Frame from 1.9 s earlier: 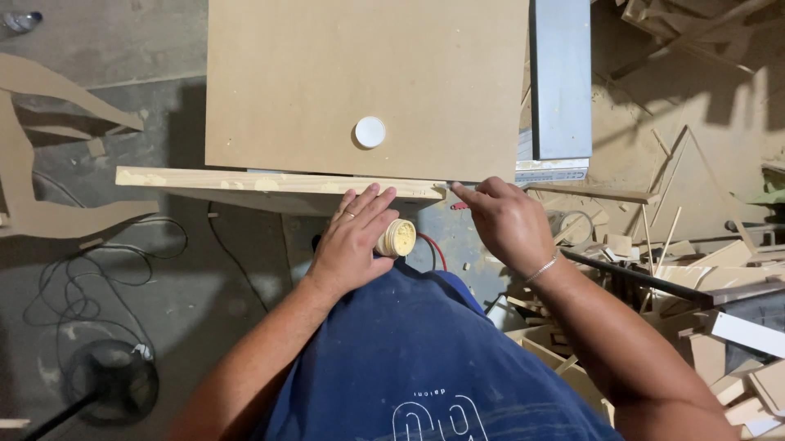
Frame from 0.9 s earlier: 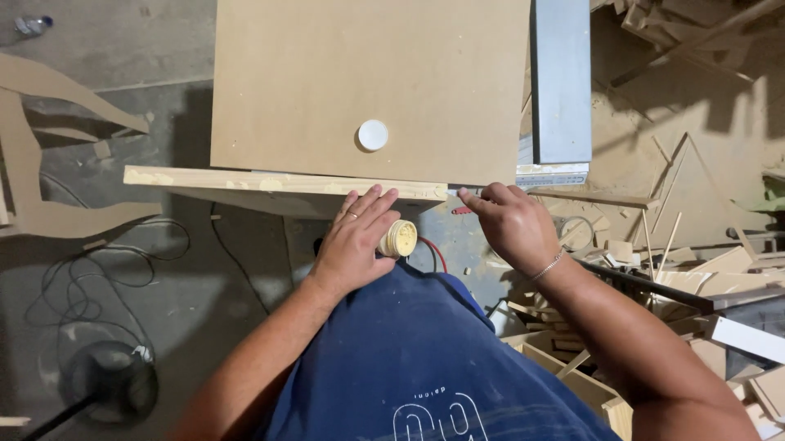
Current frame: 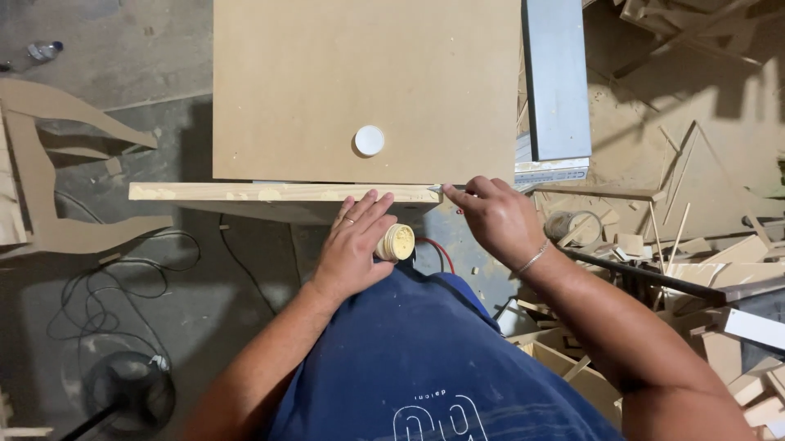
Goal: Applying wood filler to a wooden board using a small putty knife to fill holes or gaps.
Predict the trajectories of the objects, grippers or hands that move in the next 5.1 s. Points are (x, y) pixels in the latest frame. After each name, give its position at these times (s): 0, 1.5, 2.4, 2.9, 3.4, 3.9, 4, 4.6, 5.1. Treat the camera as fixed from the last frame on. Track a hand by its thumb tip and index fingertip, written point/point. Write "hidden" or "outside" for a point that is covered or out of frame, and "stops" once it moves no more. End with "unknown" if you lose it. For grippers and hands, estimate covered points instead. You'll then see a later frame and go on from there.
small jar of yellow wood filler: (396, 243) (382, 242) stops
small metal putty knife: (442, 187) (450, 190) (453, 187) (458, 196) (460, 197) (453, 197) (441, 195) (407, 249) (402, 253)
left hand: (389, 261)/(396, 220) (365, 261)/(385, 224) (361, 258)/(383, 223) stops
right hand: (465, 200)/(448, 193) (464, 212)/(456, 198) (469, 185)/(459, 186) (474, 208)/(464, 201) (481, 209)/(466, 203) (471, 215)/(457, 207) (464, 207)/(447, 197) (418, 262)/(414, 248) (409, 258)/(410, 257)

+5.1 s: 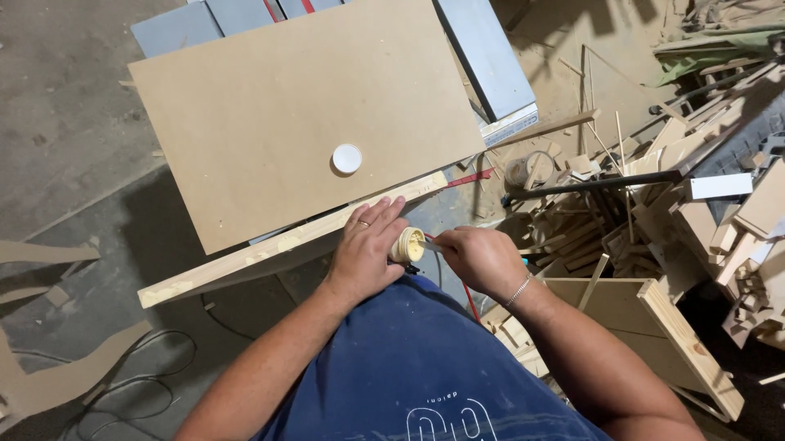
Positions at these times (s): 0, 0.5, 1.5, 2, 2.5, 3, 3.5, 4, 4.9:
small metal putty knife: (432, 246) (435, 248) (436, 190) (429, 191) (426, 195) (423, 201) (433, 207) (426, 195) (430, 192)
right hand: (441, 248)/(440, 247) (446, 252)/(434, 241) (459, 211)/(442, 195) (450, 213)/(434, 195) (447, 216)/(431, 201) (436, 213)/(423, 197) (446, 217)/(438, 208) (447, 216)/(433, 204) (453, 212)/(439, 201)

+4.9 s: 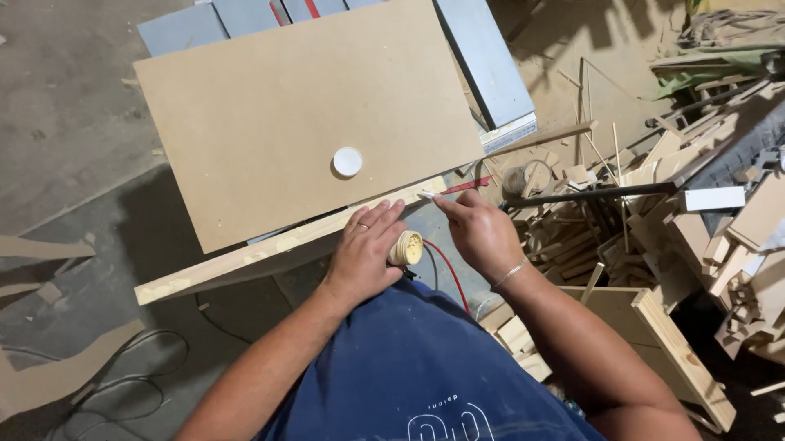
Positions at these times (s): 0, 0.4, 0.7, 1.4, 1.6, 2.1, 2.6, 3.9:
small jar of yellow wood filler: (406, 247) (405, 248) (405, 246) (405, 247) (404, 248) (404, 248) (404, 247) (414, 125)
small metal putty knife: (430, 196) (425, 195) (428, 195) (436, 199) (429, 193) (427, 199) (426, 196) (505, 240)
left hand: (393, 269)/(405, 228) (393, 268)/(404, 227) (392, 267)/(403, 227) (392, 268)/(403, 227) (394, 267)/(404, 226) (393, 268)/(403, 227) (392, 268)/(403, 227) (419, 155)/(413, 115)
right hand: (452, 216)/(439, 204) (448, 217)/(431, 201) (449, 213)/(434, 202) (457, 214)/(443, 204) (448, 211)/(434, 201) (450, 220)/(434, 207) (445, 215)/(427, 199) (503, 249)/(501, 229)

